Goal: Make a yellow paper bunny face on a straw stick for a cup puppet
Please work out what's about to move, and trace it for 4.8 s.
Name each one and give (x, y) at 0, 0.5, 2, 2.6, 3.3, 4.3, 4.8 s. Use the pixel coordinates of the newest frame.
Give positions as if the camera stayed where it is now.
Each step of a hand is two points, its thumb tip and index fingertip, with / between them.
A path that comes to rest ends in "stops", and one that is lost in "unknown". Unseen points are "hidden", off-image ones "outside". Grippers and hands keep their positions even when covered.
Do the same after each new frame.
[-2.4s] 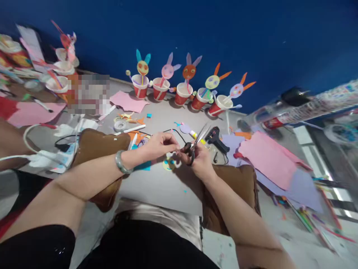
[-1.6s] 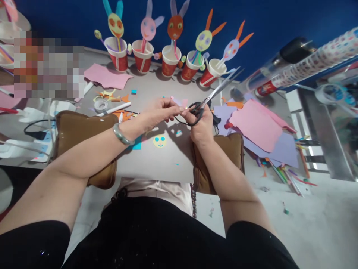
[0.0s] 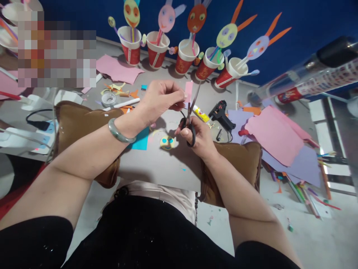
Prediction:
black-handled scissors: (189, 116) (188, 115) (187, 116) (187, 116) (189, 116) (204, 113) (187, 118)
right hand: (179, 129)/(182, 128) (178, 128)/(185, 130) (179, 123)/(184, 132) (179, 122)/(185, 133) (178, 122)/(185, 133) (183, 120)/(191, 122) (178, 127)/(183, 130)

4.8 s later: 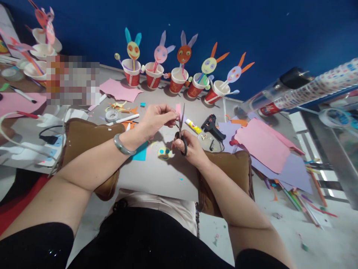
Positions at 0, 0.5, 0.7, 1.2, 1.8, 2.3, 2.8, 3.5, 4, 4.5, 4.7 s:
black-handled scissors: (181, 132) (180, 132) (180, 131) (180, 131) (180, 131) (180, 130) (203, 125) (201, 127) (198, 127) (204, 125) (204, 126)
small pink paper piece: (178, 111) (178, 112) (179, 112) (178, 112) (178, 112) (178, 112) (181, 128) (182, 133) (181, 132) (184, 130) (184, 129)
left hand: (179, 114)/(175, 117) (178, 115)/(176, 118) (178, 115)/(176, 118) (178, 115)/(175, 118) (177, 114)/(176, 118) (178, 114)/(176, 118) (180, 131)/(179, 131) (176, 135)/(175, 135) (179, 131)/(177, 131) (188, 131)/(183, 131) (187, 126)/(182, 129)
right hand: (173, 140)/(178, 141) (172, 139)/(179, 142) (173, 139)/(179, 143) (174, 138)/(179, 143) (173, 137)/(178, 145) (172, 137)/(178, 145) (181, 130)/(190, 128) (178, 134)/(191, 130) (177, 135)/(189, 132) (182, 132)/(192, 131) (181, 131)/(192, 131)

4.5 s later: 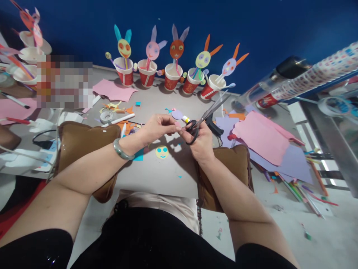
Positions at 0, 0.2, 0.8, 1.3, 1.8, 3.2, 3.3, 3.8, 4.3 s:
black-handled scissors: (199, 122) (200, 122) (174, 133) (174, 133) (174, 133) (179, 131) stops
small pink paper piece: (180, 128) (179, 127) (163, 100) (162, 99) (163, 100) (169, 109) (170, 110) stops
left hand: (184, 129)/(179, 129) (182, 124)/(178, 127) (162, 97)/(163, 103) (161, 98)/(162, 103) (162, 99)/(162, 104) (176, 104)/(170, 114) (177, 106)/(171, 116) stops
right hand: (177, 129)/(188, 128) (176, 129)/(188, 128) (174, 147)/(170, 145) (175, 148)/(171, 146) (174, 148)/(170, 146) (184, 141)/(173, 145) (185, 141)/(173, 145) (188, 139)/(175, 147) (187, 136)/(176, 146)

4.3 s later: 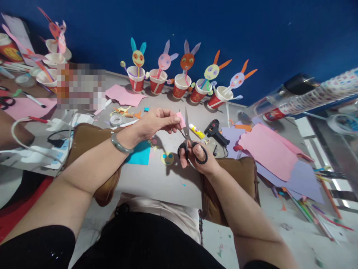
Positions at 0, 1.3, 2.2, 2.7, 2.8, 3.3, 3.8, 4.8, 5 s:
black-handled scissors: (187, 137) (212, 134) (213, 134) (213, 133) (213, 133) (206, 134) (204, 134) (186, 138) (186, 138)
small pink paper piece: (181, 120) (187, 135) (188, 136) (185, 139) (186, 138) (182, 142) (183, 138) (183, 124) (183, 125)
left hand: (188, 118)/(180, 125) (190, 136)/(186, 137) (189, 140)/(184, 142) (188, 130)/(183, 141) (190, 138)/(184, 142) (180, 143)/(177, 144) (185, 138)/(182, 138) (188, 125)/(181, 128) (189, 125)/(181, 128)
right hand: (196, 145)/(182, 154) (185, 137)/(199, 137) (189, 137)/(200, 135) (189, 136)/(200, 135) (189, 136)/(199, 136) (183, 141)/(194, 137) (181, 142)/(192, 139) (177, 146)/(184, 145) (176, 148)/(183, 147)

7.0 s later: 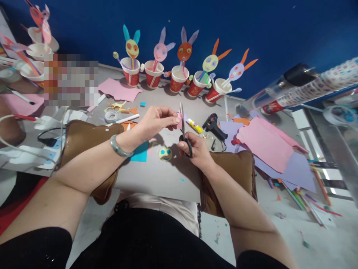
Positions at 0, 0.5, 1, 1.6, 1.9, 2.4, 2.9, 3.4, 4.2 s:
black-handled scissors: (183, 132) (183, 132) (184, 132) (217, 133) (216, 135) (204, 129) (200, 130) (187, 132) (185, 132)
small pink paper piece: (179, 120) (178, 120) (178, 120) (186, 150) (186, 155) (180, 143) (181, 142) (183, 122) (181, 120)
left hand: (184, 119)/(177, 122) (180, 121)/(176, 122) (181, 120)/(176, 122) (192, 150)/(184, 153) (192, 156)/(184, 158) (183, 138)/(180, 142) (180, 142)/(177, 144) (187, 123)/(178, 128) (187, 123)/(178, 128)
right hand: (175, 141)/(184, 145) (176, 144)/(185, 146) (176, 142)/(187, 145) (190, 148)/(196, 136) (190, 153)/(196, 138) (183, 142)/(192, 134) (180, 140)/(190, 134) (175, 145)/(182, 140) (176, 143)/(184, 144)

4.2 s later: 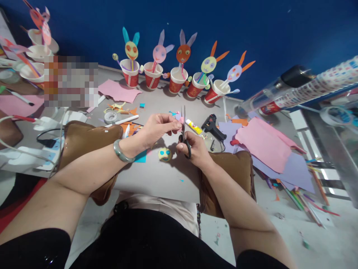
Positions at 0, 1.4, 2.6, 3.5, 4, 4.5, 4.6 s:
black-handled scissors: (183, 133) (185, 132) (173, 122) hidden hidden (129, 114) (129, 114)
small pink paper piece: (180, 121) (179, 121) (159, 95) (160, 97) (160, 98) (175, 124) (175, 125)
left hand: (185, 124)/(177, 129) (183, 124)/(175, 129) (161, 96)/(154, 102) (160, 98)/(157, 102) (162, 99)/(157, 103) (176, 126)/(173, 129) (174, 129)/(173, 132)
right hand: (175, 144)/(183, 145) (177, 141)/(188, 145) (175, 128)/(182, 124) (137, 109)/(143, 112) (146, 115)/(152, 113) (175, 126)/(177, 129) (173, 128)/(177, 128)

